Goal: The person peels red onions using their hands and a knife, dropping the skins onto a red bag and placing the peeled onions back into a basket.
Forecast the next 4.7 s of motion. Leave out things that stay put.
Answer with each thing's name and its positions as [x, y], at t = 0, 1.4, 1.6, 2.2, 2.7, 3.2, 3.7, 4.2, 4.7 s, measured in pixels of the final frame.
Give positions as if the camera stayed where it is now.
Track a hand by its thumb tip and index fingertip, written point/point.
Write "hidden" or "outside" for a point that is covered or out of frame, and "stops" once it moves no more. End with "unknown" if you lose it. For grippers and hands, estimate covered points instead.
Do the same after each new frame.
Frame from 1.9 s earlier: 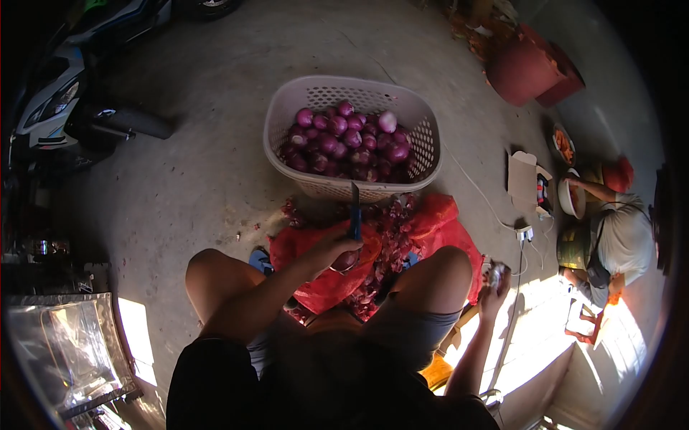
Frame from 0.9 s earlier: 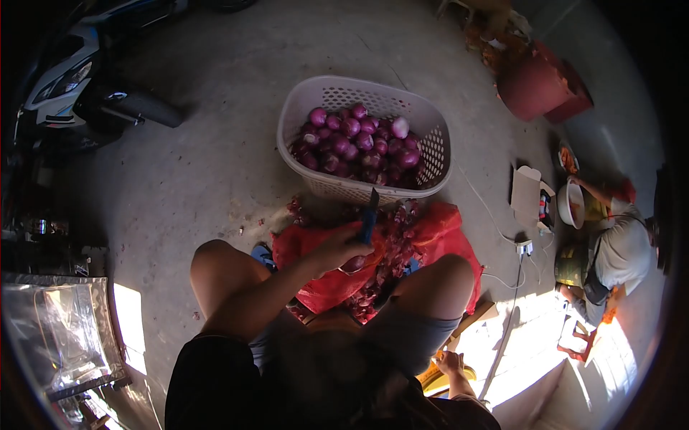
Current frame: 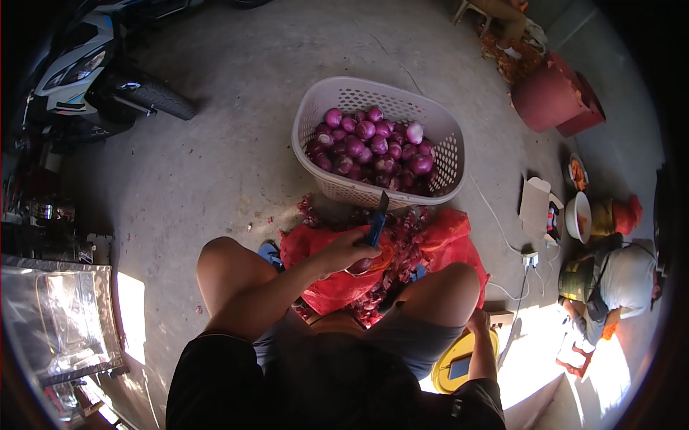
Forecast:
bucket with yellow lid: [462, 360] [480, 327] stops
dark smartphone: [460, 368] [487, 331] [487, 331] [484, 332] [482, 340] [493, 317] stops
right hand: [465, 315]/[472, 314] [479, 333]/[489, 337] [477, 333]/[489, 335] [479, 324]/[495, 341] [490, 338]/[487, 339] [503, 314]/[496, 318] [499, 313]/[497, 326] [488, 312]/[491, 328] [475, 316]/[489, 327]

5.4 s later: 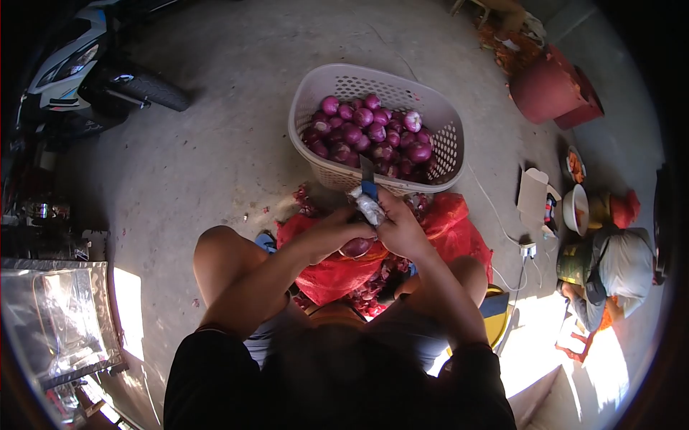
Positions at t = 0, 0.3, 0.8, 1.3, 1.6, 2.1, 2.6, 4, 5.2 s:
blue-handled knife: [369, 188] [410, 183] [376, 165] [366, 170] [359, 170] [352, 173] [354, 176] [376, 185] [372, 181]
red onion: [354, 244] [321, 203] [338, 169] [331, 175] [326, 174] [329, 180] [332, 183] [341, 160] [348, 168]
left hand: [372, 230]/[376, 210] [318, 183]/[335, 180] [322, 141]/[344, 134] [315, 150]/[325, 141] [313, 153]/[318, 142] [322, 163]/[318, 149] [330, 172]/[322, 154] [318, 146]/[338, 135] [333, 168]/[344, 143]
right hand: [371, 214]/[362, 191] [396, 198]/[395, 183] [363, 186]/[370, 175] [338, 187]/[368, 171] [333, 186]/[359, 174] [347, 191]/[349, 177] [350, 191]/[349, 189] [372, 206]/[379, 181] [352, 188]/[366, 169]

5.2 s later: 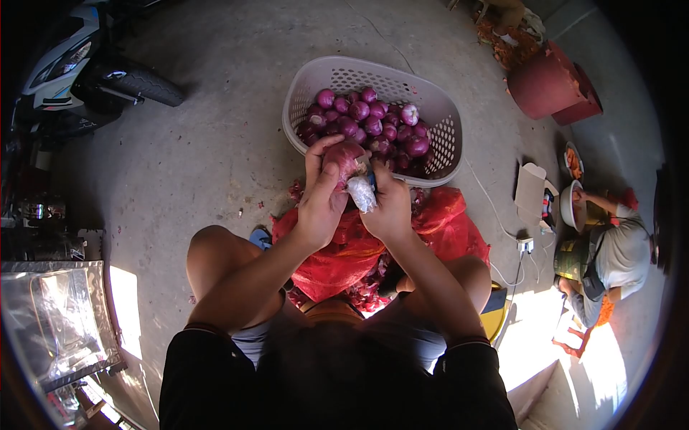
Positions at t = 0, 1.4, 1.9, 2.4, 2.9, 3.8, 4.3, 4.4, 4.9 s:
blue-handled knife: [369, 176] [367, 203] [360, 210] [385, 173] [373, 187] [363, 182] stops
red onion: [344, 163] [338, 156] [319, 145] [355, 184] [344, 174] [337, 169] stops
dark smartphone: [496, 300] [496, 300] [496, 300] [496, 300] [496, 300] [499, 294] [510, 294] [509, 295] [515, 293]
left hand: [329, 163]/[340, 137] [323, 145]/[326, 133] [288, 129]/[322, 129] [353, 193]/[376, 164] [343, 181]/[362, 149] [338, 174]/[355, 146] stops
right hand: [349, 184]/[363, 163] [358, 213]/[364, 201] [363, 223]/[357, 205] [379, 187]/[389, 153] [428, 206]/[439, 175] [468, 301]/[482, 295] [480, 292]/[496, 295] [480, 296]/[496, 299] [500, 287]/[511, 287]

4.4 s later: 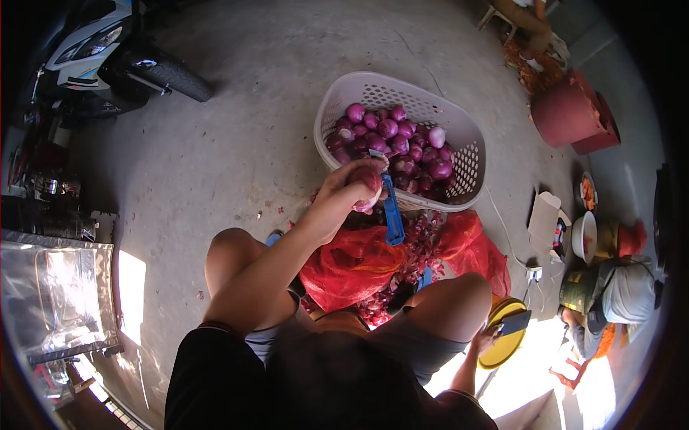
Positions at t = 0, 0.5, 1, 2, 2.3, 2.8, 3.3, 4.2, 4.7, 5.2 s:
blue-handled knife: [390, 203] [393, 206] [385, 204] [387, 192] [392, 195] [407, 201] [412, 204] [413, 200] [418, 200] [406, 205]
red onion: [365, 187] [368, 190] [362, 189] [357, 182] [365, 185] [366, 163] [373, 178] [384, 185] [388, 193] [386, 182]
dark smartphone: [514, 322] [520, 320] [515, 343] [508, 342] stops
left hand: [368, 193]/[385, 168] [370, 196]/[388, 171] [364, 196]/[381, 170] [349, 172]/[377, 152] [363, 179]/[385, 158] [350, 153]/[360, 142] [355, 159]/[375, 153] [375, 177]/[384, 164] [383, 185]/[390, 171] [373, 171]/[382, 156]
right hand: [486, 320]/[501, 325] [506, 313]/[516, 314] [501, 336]/[509, 339] [381, 210]/[390, 169] [386, 207]/[394, 180] [398, 214]/[401, 190] [394, 205]/[414, 187] [389, 204]/[402, 187] [394, 211]/[407, 185] [388, 212]/[403, 196]

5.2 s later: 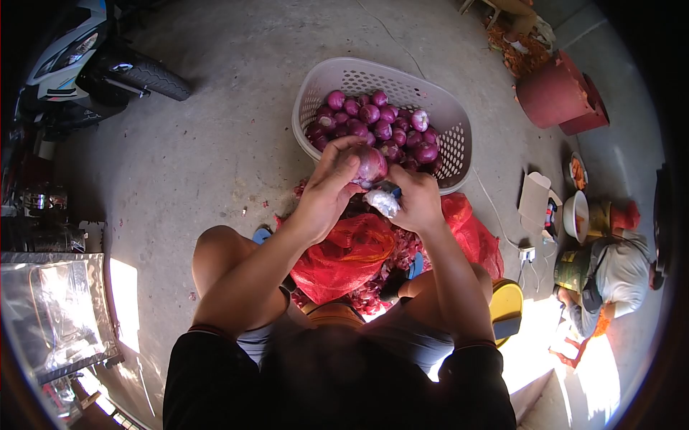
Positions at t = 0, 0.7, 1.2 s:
blue-handled knife: [390, 190] [385, 176] [382, 179]
red onion: [365, 167] [351, 163] [353, 165]
left hand: [351, 156]/[360, 141] [353, 171]/[350, 135] [350, 171]/[345, 139]
right hand: [371, 198]/[386, 181] [392, 202]/[387, 171] [388, 208]/[384, 174]

